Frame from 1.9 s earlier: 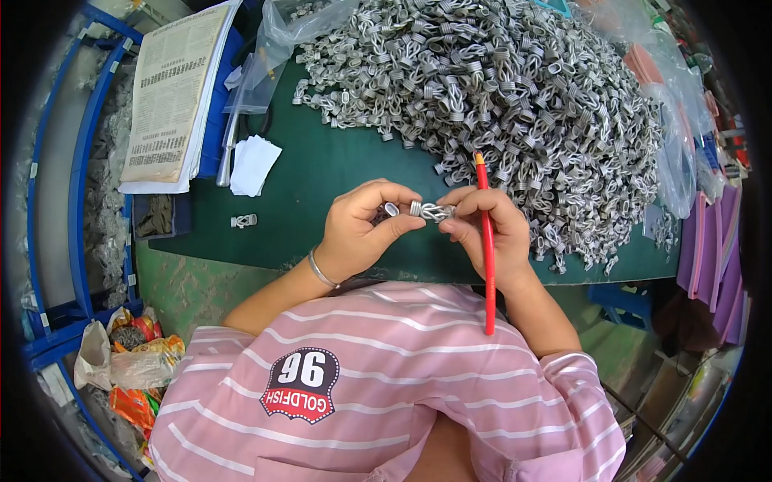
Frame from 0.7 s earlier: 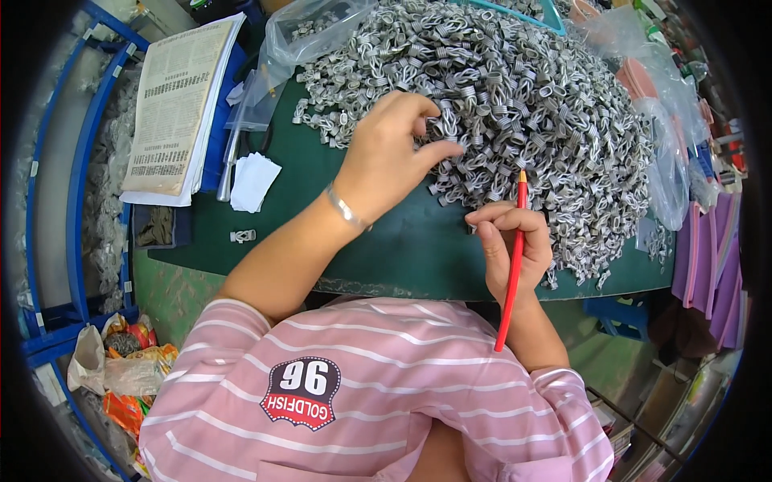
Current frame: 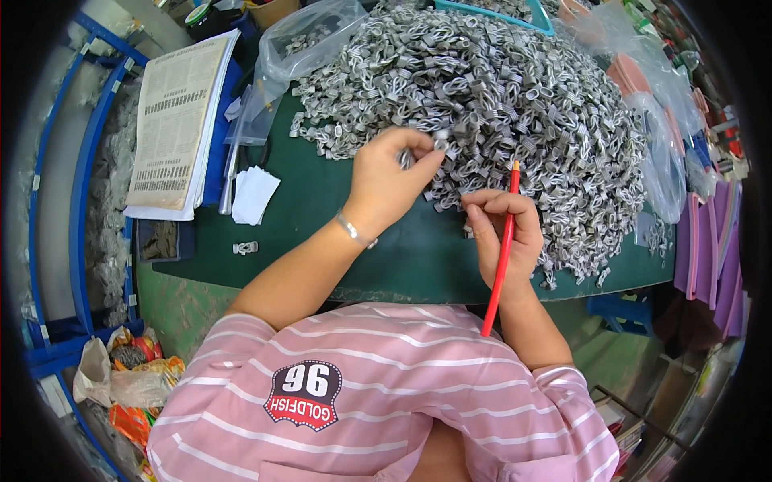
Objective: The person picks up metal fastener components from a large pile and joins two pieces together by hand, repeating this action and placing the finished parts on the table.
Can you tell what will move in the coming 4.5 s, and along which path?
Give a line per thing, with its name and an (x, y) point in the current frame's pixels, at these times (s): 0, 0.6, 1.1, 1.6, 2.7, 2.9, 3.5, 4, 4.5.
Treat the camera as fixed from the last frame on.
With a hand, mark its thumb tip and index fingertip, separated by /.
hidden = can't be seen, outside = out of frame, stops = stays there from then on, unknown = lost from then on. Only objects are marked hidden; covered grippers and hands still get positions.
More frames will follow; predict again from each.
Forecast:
red pencil: (505, 248) (495, 249) (490, 262) (469, 263) (488, 259) (479, 262) (460, 257) (454, 257) (463, 256)
silver metal fastener: (442, 142) (433, 215) (438, 231) hidden hidden hidden hidden hidden hidden
silver metal fastener: hidden hidden hidden (411, 239) (430, 234) (428, 238) hidden hidden hidden
silver metal fastener: hidden hidden (391, 199) (391, 199) (391, 199) (391, 199) (390, 199) (415, 229) (420, 237)
left hand: (440, 152)/(429, 149) (421, 215)/(422, 198) (423, 226)/(437, 221) (399, 248)/(400, 230) (411, 249)/(412, 227) (409, 240)/(420, 230) (381, 207)/(381, 196) (400, 238)/(400, 226) (414, 252)/(411, 232)
right hand: (470, 211)/(485, 206) (451, 222)/(468, 212) (443, 239)/(476, 233) (446, 237)/(452, 233) (442, 245)/(471, 228) (435, 252)/(461, 237) (439, 229)/(448, 226) (428, 239)/(445, 234) (431, 244)/(456, 233)

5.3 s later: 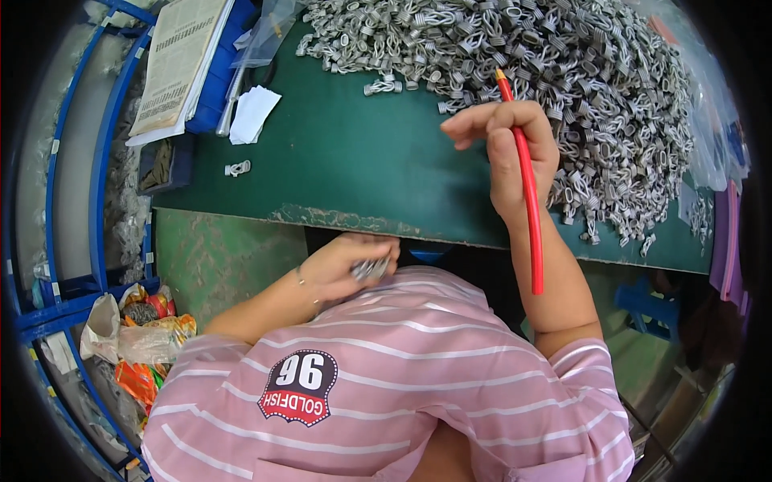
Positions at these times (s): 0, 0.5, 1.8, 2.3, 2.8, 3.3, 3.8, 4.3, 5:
red pencil: (530, 181) (514, 175) (488, 173) (484, 186) (471, 186) (441, 186) (458, 199) (493, 201) (638, 82)
silver metal fastener: (382, 87) (382, 87) (421, 142) hidden hidden hidden hidden hidden hidden
left hand: (385, 247)/(391, 251) (446, 226)/(446, 216) (396, 153)/(395, 133) (298, 35)/(305, 23) (330, 76)/(345, 54) (379, 161)/(406, 141) (358, 177)/(377, 126) (394, 200)/(393, 171) (400, 190)/(399, 168)
right hand: (488, 128)/(489, 124) (472, 127)/(478, 129) (434, 156)/(470, 131) (439, 162)/(461, 148) (427, 148)/(444, 145) (430, 177)/(426, 149) (452, 182)/(465, 175) (487, 163)/(501, 166) (564, 8)/(556, 23)

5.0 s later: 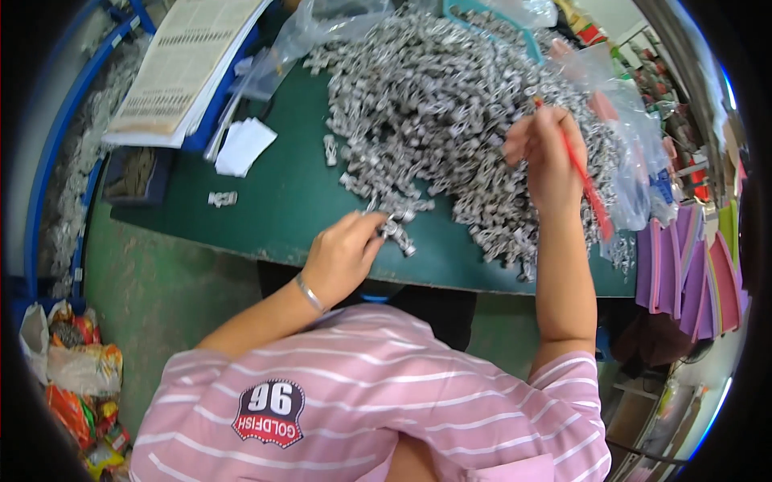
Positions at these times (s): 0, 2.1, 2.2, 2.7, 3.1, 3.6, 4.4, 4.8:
red pencil: (579, 169) (447, 303) (434, 272) (450, 296) (450, 294) (423, 259) (423, 276) (446, 280)
silver metal fastener: hidden (379, 265) (348, 271) hidden hidden hidden hidden hidden
silver metal fastener: hidden (405, 239) (405, 239) (411, 263) (415, 256) hidden hidden hidden
silver metal fastener: hidden hidden hidden hidden hidden (388, 221) (388, 240) (414, 247)
left hand: (378, 239)/(381, 221) (385, 244)/(405, 248) (362, 230)/(368, 242) (403, 269)/(402, 250) (398, 257)/(405, 244) (341, 209)/(349, 223) (383, 246)/(380, 227) (398, 263)/(399, 243)
right hand: (539, 114)/(529, 123) (423, 269)/(448, 273) (424, 251)/(441, 249) (428, 266)/(445, 263) (423, 274)/(454, 269) (415, 235)/(429, 236) (400, 252)/(423, 251) (416, 260)/(452, 255)

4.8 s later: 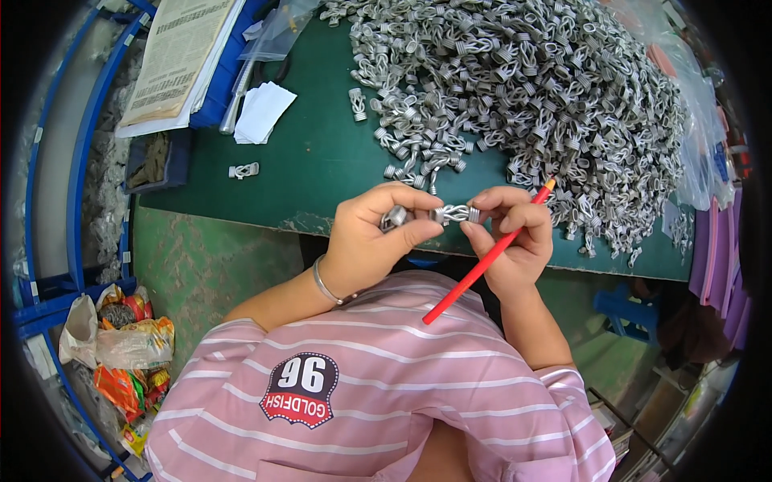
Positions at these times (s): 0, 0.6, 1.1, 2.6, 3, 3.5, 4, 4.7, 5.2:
red pencil: (493, 254) (485, 254) (482, 255) (495, 247) (505, 247) (488, 229) (510, 258) (478, 188) (502, 247)
silver metal fastener: hidden (444, 219) (441, 200) hidden hidden hidden hidden hidden hidden
silver metal fastener: hidden hidden hidden (452, 211) (411, 257) hidden hidden hidden hidden
silver metal fastener: hidden hidden hidden (439, 177) (439, 177) (453, 186) (466, 221) (392, 213) (396, 224)
silver metal fastener: hidden hidden hidden hidden hidden hidden hidden (450, 155) (450, 216)
left hand: (438, 233)/(438, 210) (437, 230)/(436, 213) (423, 202)/(424, 194) (439, 228)/(442, 205) (406, 240)/(432, 234) (431, 173)/(444, 168) (438, 278)/(444, 264) (419, 207)/(421, 203) (436, 226)/(431, 207)
right hand: (460, 229)/(501, 224) (462, 214)/(478, 212) (458, 218)/(484, 212) (463, 224)/(498, 218) (476, 206)/(502, 211) (468, 195)/(489, 193) (480, 229)/(510, 223) (467, 159)/(481, 162) (468, 214)/(490, 208)

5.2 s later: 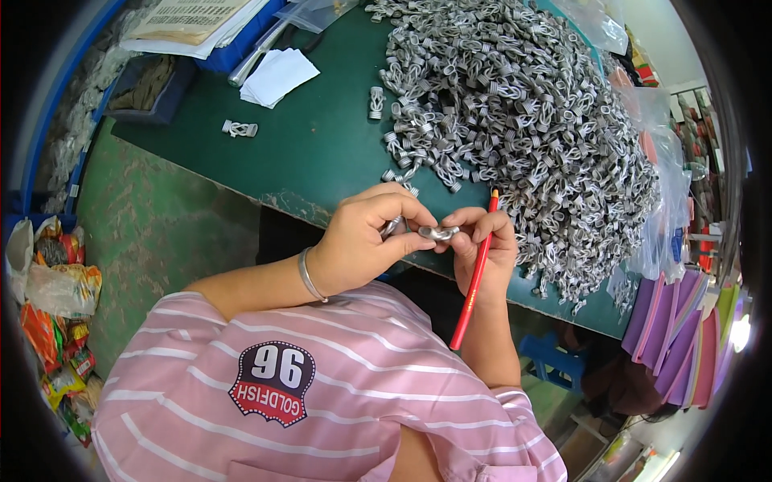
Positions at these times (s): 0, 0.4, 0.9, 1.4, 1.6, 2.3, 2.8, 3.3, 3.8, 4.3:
red pencil: (478, 271) (474, 287) (466, 233) (467, 268) (473, 277) (453, 199) (499, 256) (470, 280) (426, 222) (469, 260)
silver metal fastener: hidden hidden (446, 186) (439, 233) (444, 222) hidden hidden hidden hidden hidden
silver metal fastener: hidden hidden hidden (458, 167) (458, 167) (455, 169) (443, 214) (441, 227) hidden hidden
silver metal fastener: hidden hidden hidden hidden hidden hidden hidden hidden (404, 189) (424, 212)
left hand: (423, 238)/(425, 219) (416, 222)/(432, 208) (414, 211)/(417, 198) (436, 236)/(440, 223) (426, 216)/(434, 207) (404, 190)/(404, 196) (427, 225)/(427, 206) (417, 217)/(427, 208) (373, 177)/(375, 174) (409, 217)/(408, 200)
right hand: (454, 234)/(474, 234) (449, 249)/(490, 249) (464, 199)/(475, 203) (447, 239)/(476, 237) (449, 244)/(491, 244) (449, 175)/(468, 170) (465, 213)/(476, 211) (438, 242)/(480, 245) (414, 203)/(435, 200) (451, 201)/(460, 217)

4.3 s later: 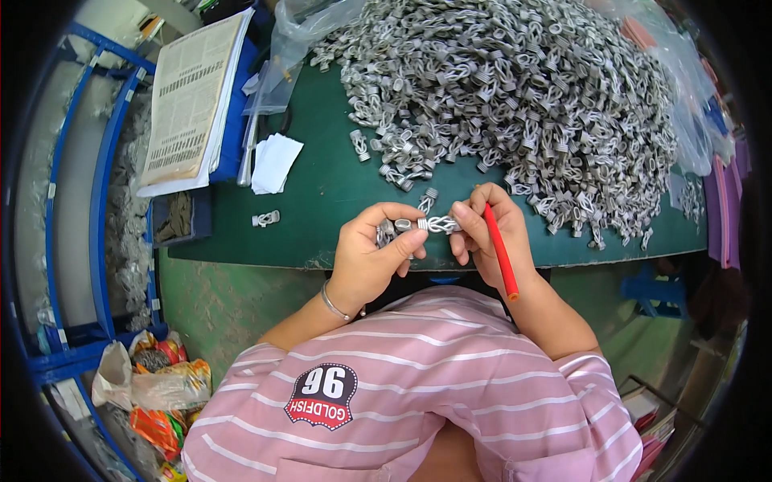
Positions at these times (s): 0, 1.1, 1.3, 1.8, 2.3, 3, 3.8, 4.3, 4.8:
red pencil: (499, 249) (453, 219) (490, 221) (516, 240) (467, 251) (474, 218) (480, 249) (478, 260) (471, 231)
silver metal fastener: (427, 200) (442, 180) (457, 187) (457, 211) (409, 212) (372, 209) (397, 236) (389, 254) hidden
silver metal fastener: hidden hidden hidden hidden hidden (449, 195) (439, 229) (415, 226) (405, 229)
silver metal fastener: hidden hidden hidden hidden hidden (426, 190) (426, 190) (426, 190) (432, 211)
left hand: (426, 235)/(422, 219) (381, 284)/(394, 277) (408, 230)/(420, 223) (425, 274)/(427, 260) (392, 213)/(410, 201) (354, 201)/(369, 187) (433, 242)/(432, 215) (402, 213)/(412, 195) (411, 218)/(417, 215)
right hand: (459, 204)/(476, 212) (443, 200)/(458, 194) (475, 183)/(487, 184) (482, 201)/(500, 202) (436, 240)/(456, 243) (456, 203)/(466, 205) (454, 229)/(475, 220) (441, 233)/(472, 224) (445, 213)/(464, 212)

